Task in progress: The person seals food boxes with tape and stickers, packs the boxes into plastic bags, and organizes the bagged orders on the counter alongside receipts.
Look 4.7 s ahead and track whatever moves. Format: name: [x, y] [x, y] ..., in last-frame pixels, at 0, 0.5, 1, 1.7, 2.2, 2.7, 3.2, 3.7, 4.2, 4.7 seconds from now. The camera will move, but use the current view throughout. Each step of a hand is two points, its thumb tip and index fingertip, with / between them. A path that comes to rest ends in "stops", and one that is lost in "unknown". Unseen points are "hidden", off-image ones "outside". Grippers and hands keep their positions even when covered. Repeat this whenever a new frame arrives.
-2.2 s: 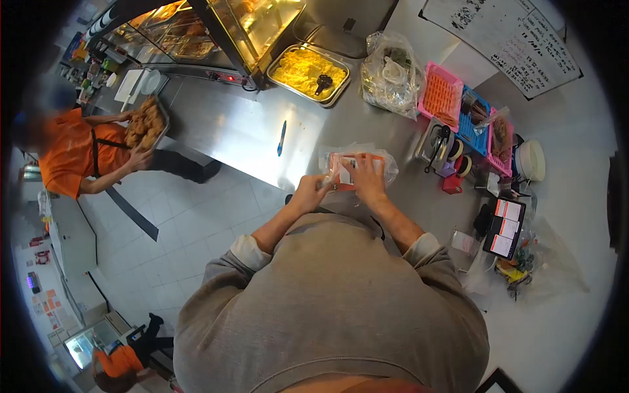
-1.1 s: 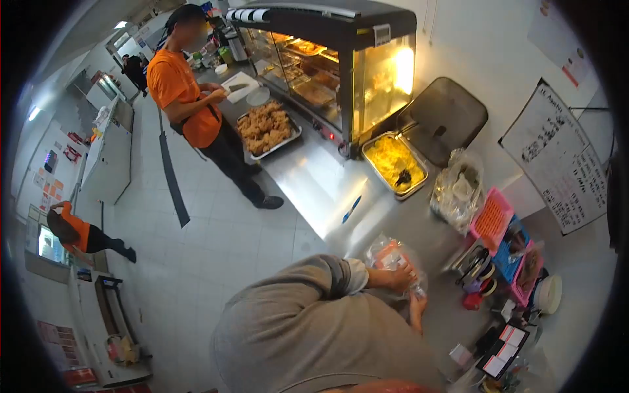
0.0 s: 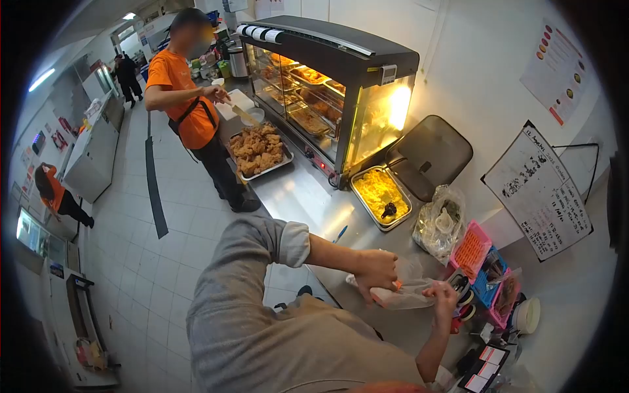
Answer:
orange food box in clear plastic bag: [395, 282] [362, 262] [362, 264] [381, 284] [425, 307] [438, 320] [377, 300] [372, 281] [363, 274] [367, 276]
left hand: [372, 293]/[389, 282] [347, 265]/[357, 237] [347, 251]/[344, 213] [382, 271]/[389, 267] [437, 268]/[438, 276] [448, 294]/[454, 280] [380, 291]/[366, 286] [375, 275]/[362, 273] [353, 279]/[360, 276] [356, 283]/[359, 280]
right hand: [436, 282]/[433, 286] [401, 306]/[426, 286] [381, 267]/[388, 260] [363, 250]/[379, 249] [420, 320]/[440, 325] [479, 320]/[470, 318] [477, 307]/[477, 308] [475, 309]/[476, 312] [499, 318]/[499, 321] [377, 283]/[375, 285]

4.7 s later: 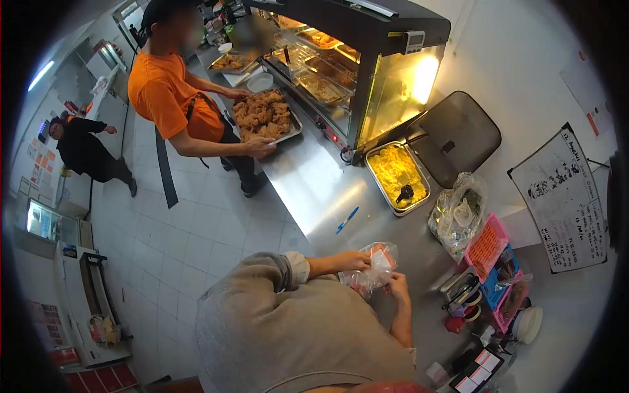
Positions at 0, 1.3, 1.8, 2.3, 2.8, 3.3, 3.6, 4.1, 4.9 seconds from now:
orange food box in clear plastic bag: [374, 267] [373, 268] [373, 270] [371, 270] [365, 275] [311, 222] [290, 196] [304, 238] outside
left hand: [362, 274]/[366, 271] [369, 270]/[368, 272] [368, 270]/[367, 273] [366, 270]/[365, 276] [359, 276]/[357, 281] [305, 235]/[312, 227] [286, 212]/[292, 208] [282, 247]/[299, 246] outside
right hand: [384, 276]/[382, 277] [374, 269]/[371, 270] [374, 271]/[371, 272] [368, 274]/[367, 274] [362, 281]/[362, 279] [328, 240]/[330, 239] [301, 192]/[302, 190] [310, 263]/[313, 258] outside

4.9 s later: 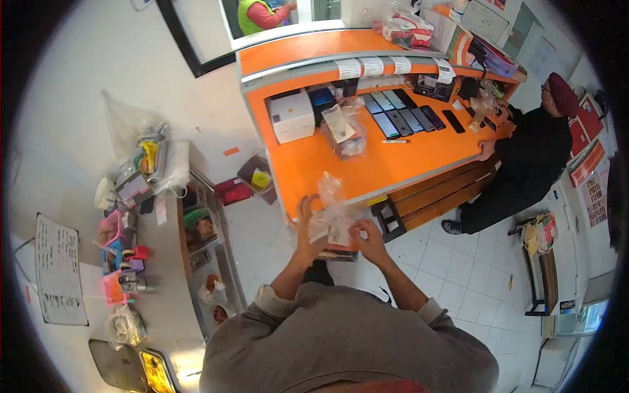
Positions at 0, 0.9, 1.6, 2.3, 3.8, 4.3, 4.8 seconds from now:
orange food box in clear plastic bag: [333, 230] [319, 170] [317, 167] [317, 167] hidden hidden hidden
left hand: [329, 225]/[326, 210] [307, 162]/[304, 164] [336, 186]/[312, 200] [303, 234]/[300, 233] unknown
right hand: [352, 232]/[353, 228] [387, 140]/[385, 141] [371, 130]/[374, 110] [336, 196]/[338, 196] outside outside outside

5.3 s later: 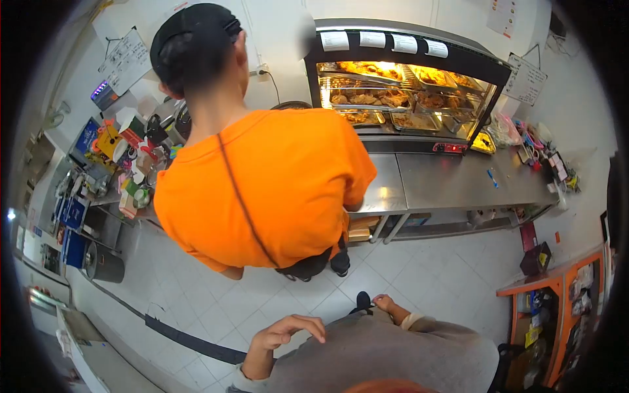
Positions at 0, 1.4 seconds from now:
left hand: [284, 340]/[321, 342] [151, 339]/[163, 330]
right hand: [370, 301]/[372, 301] [275, 322]/[288, 326]

